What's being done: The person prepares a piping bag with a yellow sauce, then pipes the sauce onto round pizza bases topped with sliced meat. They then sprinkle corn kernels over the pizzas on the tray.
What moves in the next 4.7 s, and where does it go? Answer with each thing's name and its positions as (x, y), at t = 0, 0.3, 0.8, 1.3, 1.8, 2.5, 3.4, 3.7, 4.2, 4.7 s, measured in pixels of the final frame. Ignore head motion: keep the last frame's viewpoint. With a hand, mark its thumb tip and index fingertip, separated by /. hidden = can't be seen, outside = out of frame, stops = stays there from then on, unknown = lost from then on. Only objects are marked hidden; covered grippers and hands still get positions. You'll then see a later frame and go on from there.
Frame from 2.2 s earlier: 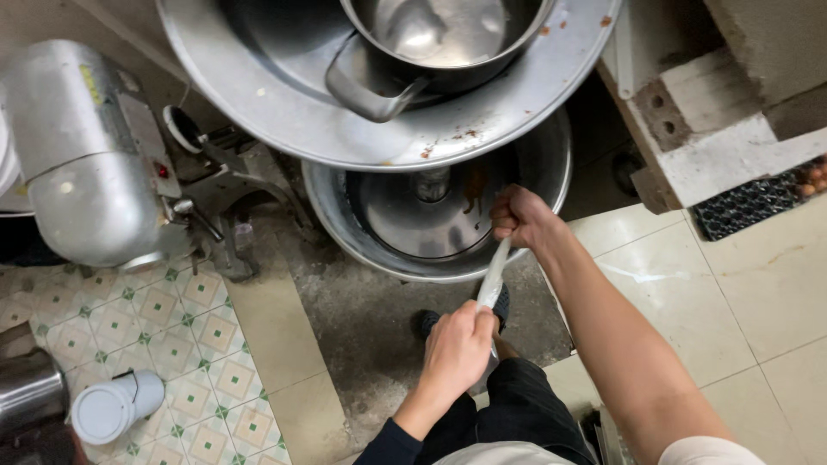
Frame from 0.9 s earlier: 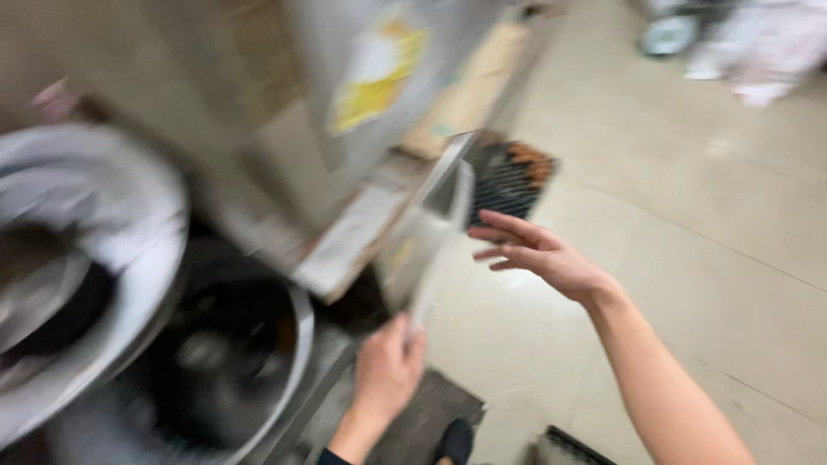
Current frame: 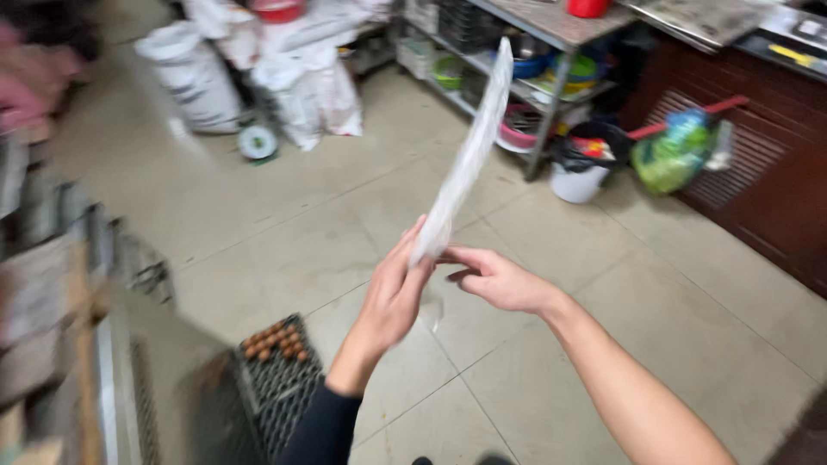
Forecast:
clear plastic piping bag: (468, 161) (512, 66) (452, 31) outside outside outside outside outside outside outside
left hand: (426, 258)/(432, 232) (465, 133)/(483, 128) (433, 50)/(431, 45) outside outside outside outside outside outside outside
right hand: (465, 284)/(429, 252) (498, 153)/(464, 150) (470, 25)/(463, 5) outside outside outside outside outside outside outside

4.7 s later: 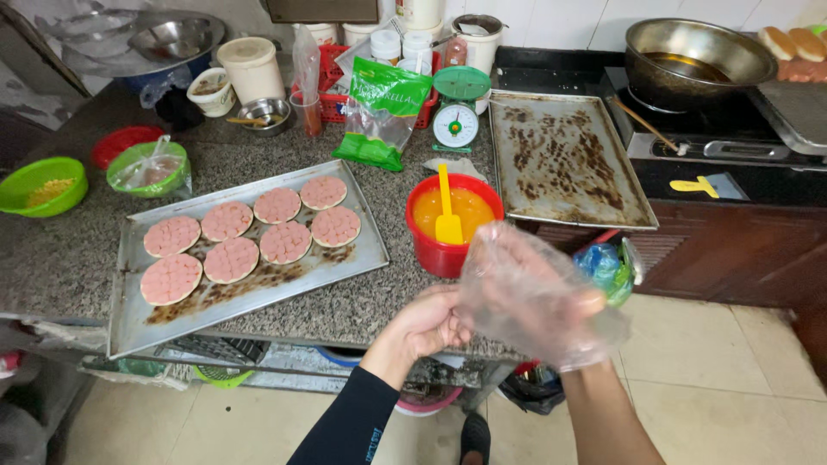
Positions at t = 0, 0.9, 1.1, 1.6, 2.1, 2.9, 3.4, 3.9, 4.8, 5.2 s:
clear plastic piping bag: (536, 297) (571, 221) (570, 227) (555, 243) (545, 245) (550, 249) (550, 251) (541, 233) (553, 213) (550, 229)
yellow plastic spatula: (447, 211) (447, 211) (447, 211) (437, 216) (438, 194) (451, 219) (448, 225) (439, 192) (507, 181) (452, 165)
left hand: (470, 289)/(479, 299) (438, 208)/(431, 216) (433, 201)/(438, 190) (430, 198)/(435, 196) (450, 203)/(450, 196) (444, 217)/(445, 217) (434, 215)/(441, 213) (415, 185)/(421, 182) (485, 200)/(504, 170) (439, 173)/(448, 158)
right hand: (587, 303)/(488, 252) (543, 216)/(549, 191) (532, 222)/(543, 198) (516, 241)/(533, 219) (506, 244)/(526, 212) (511, 251)/(527, 219) (513, 250)/(528, 222) (505, 231)/(522, 208) (513, 200)/(555, 177) (512, 219)/(552, 195)

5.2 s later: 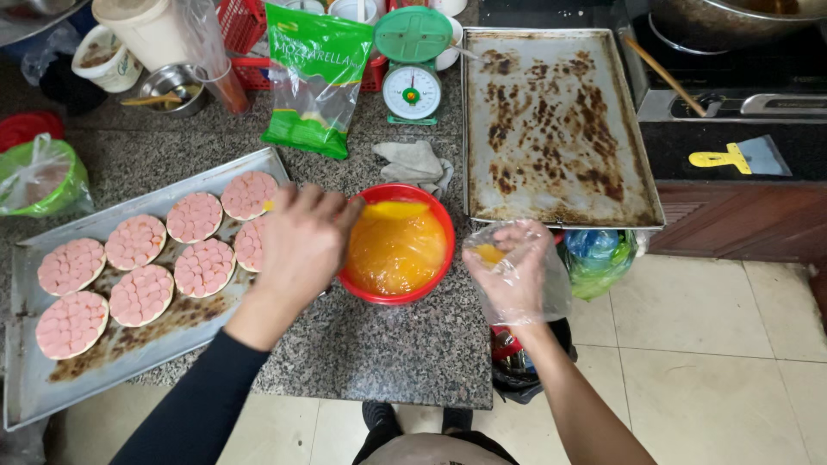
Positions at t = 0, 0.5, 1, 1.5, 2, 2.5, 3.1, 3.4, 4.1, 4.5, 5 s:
clear plastic piping bag: (514, 271) (519, 286) (515, 303) (512, 293) (487, 262) (509, 251) (519, 280) (516, 287) (522, 312) (512, 289) (503, 255)
yellow plastic spatula: (366, 208) (371, 245) (394, 248) (389, 235) (391, 189) (418, 237) (352, 235) (377, 257) (400, 248) (390, 212) (430, 235)
left hand: (345, 224)/(358, 200) (358, 249)/(357, 247) (377, 242)/(392, 239) (365, 229)/(380, 223) (350, 191)/(370, 176) (378, 268)/(408, 230) (332, 245)/(343, 229) (348, 252)/(365, 247) (383, 233)/(397, 231) (359, 202)/(375, 198) (401, 271)/(424, 228)
right hand: (466, 254)/(519, 222) (471, 272)/(517, 242) (464, 295)/(503, 256) (460, 284)/(498, 247) (434, 243)/(482, 208) (451, 231)/(514, 199) (474, 267)/(513, 238) (471, 278)/(506, 247) (471, 304)/(510, 268) (463, 279)/(508, 239) (448, 236)/(513, 203)

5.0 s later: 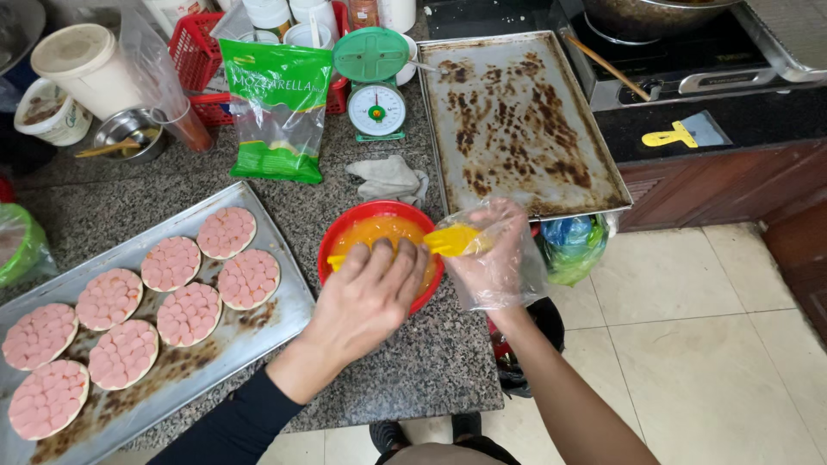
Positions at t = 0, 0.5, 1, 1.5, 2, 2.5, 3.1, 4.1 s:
clear plastic piping bag: (491, 254) (507, 253) (516, 284) (518, 299) (514, 299) (496, 255) (512, 214) (425, 186)
yellow plastic spatula: (423, 245) (334, 257) (352, 279) (380, 270) (391, 261) (424, 206) (351, 213) (373, 265)
left hand: (400, 285)/(416, 239) (312, 261)/(318, 248) (326, 275)/(334, 269) (362, 261)/(370, 255) (365, 253)/(377, 247) (376, 225)/(395, 199) (309, 240)/(321, 209) (304, 277)/(305, 283)
right hand: (436, 243)/(492, 203) (477, 225)/(499, 210) (474, 278)/(495, 250) (474, 293)/(497, 262) (467, 299)/(492, 261) (444, 241)/(495, 200) (465, 202)/(513, 162) (412, 161)/(420, 123)

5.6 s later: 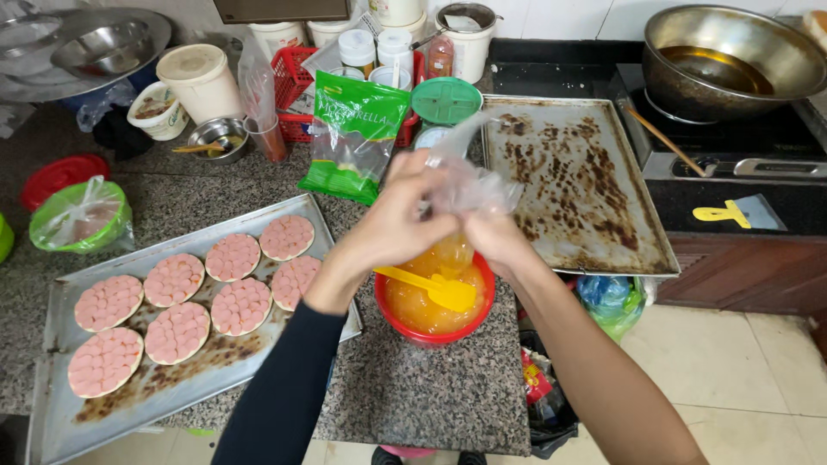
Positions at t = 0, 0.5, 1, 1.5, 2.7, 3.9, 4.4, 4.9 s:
clear plastic piping bag: (461, 207) (432, 212) (443, 210) (435, 241) (402, 267) (352, 285) (316, 305) (125, 359)
left hand: (449, 222)/(459, 185) (428, 199)/(444, 217) (456, 233)/(455, 239) (443, 191)/(463, 179) (410, 213)/(412, 229) (311, 246)/(325, 268) (253, 277)/(281, 295) (15, 366)/(68, 367)
right hand: (442, 205)/(432, 173) (409, 177)/(408, 168) (436, 96)/(436, 122) (433, 178)/(429, 188) (425, 302)/(430, 293) (449, 317)/(440, 293) (458, 350)/(451, 337) (307, 260)/(281, 273)

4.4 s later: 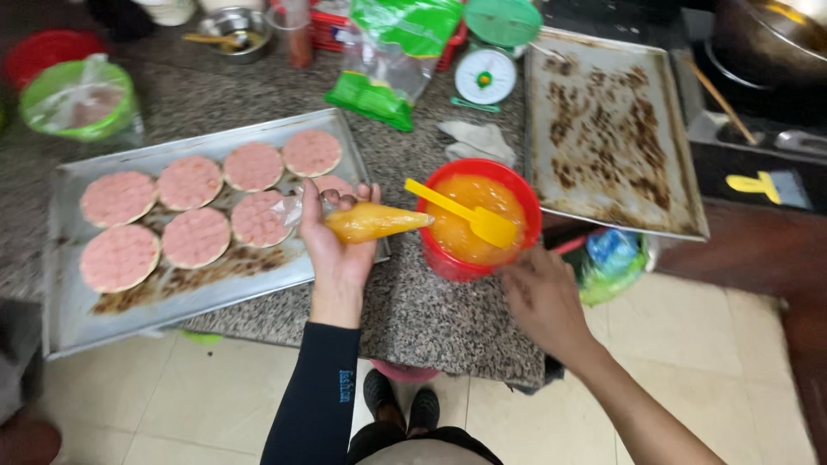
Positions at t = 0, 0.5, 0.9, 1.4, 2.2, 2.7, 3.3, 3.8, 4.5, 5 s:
clear plastic piping bag: (364, 221) (168, 249) (19, 188) (163, 125) (268, 120) (291, 130) (272, 128) (256, 140) (278, 127) (275, 108)
metal baking tray of pizzas: (207, 229) (207, 229) (207, 229) (267, 246) (208, 235) (205, 223) stops
left hand: (301, 183)/(330, 205) (54, 240)/(110, 249) outside (119, 83)/(140, 110) (267, 89)/(275, 108) (309, 116)/(307, 135) (287, 111)/(287, 133) (269, 122)/(273, 142) (298, 112)/(293, 129) (293, 92)/(291, 111)
right hand: (504, 282)/(497, 269) (364, 170)/(333, 181) (239, 128)/(226, 137) (387, 155)/(404, 155) (356, 173)/(360, 161) (349, 171)/(350, 158) stops

